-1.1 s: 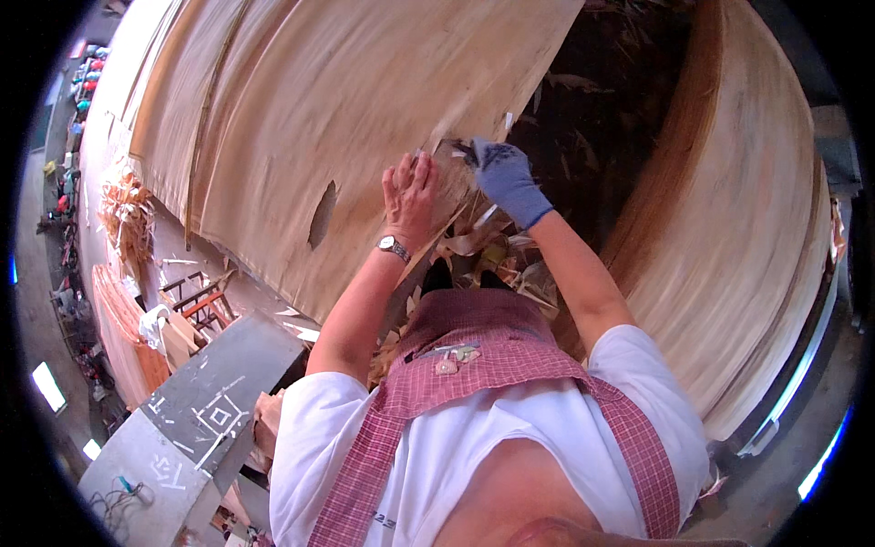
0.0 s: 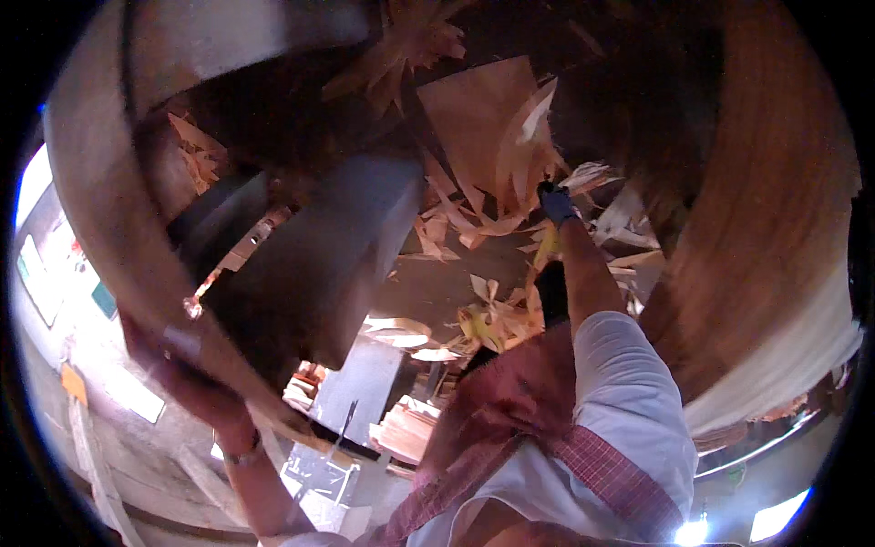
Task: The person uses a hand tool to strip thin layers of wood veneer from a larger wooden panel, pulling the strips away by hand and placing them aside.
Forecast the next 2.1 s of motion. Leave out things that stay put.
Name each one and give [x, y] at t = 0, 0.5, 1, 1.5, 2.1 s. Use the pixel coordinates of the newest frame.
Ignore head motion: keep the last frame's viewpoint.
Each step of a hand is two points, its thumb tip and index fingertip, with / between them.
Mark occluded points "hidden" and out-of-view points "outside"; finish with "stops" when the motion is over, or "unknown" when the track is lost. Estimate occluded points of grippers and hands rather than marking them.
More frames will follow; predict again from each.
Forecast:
thin wood veneer piece: [492, 139] [537, 86] hidden hidden hidden
small dark-handled knife: [545, 185] [577, 174] hidden hidden hidden
left hand: [176, 272]/[186, 287] [188, 337]/[143, 306] [223, 322]/[137, 266] unknown
right hand: [545, 195]/[545, 188] [562, 190]/[579, 159] unknown

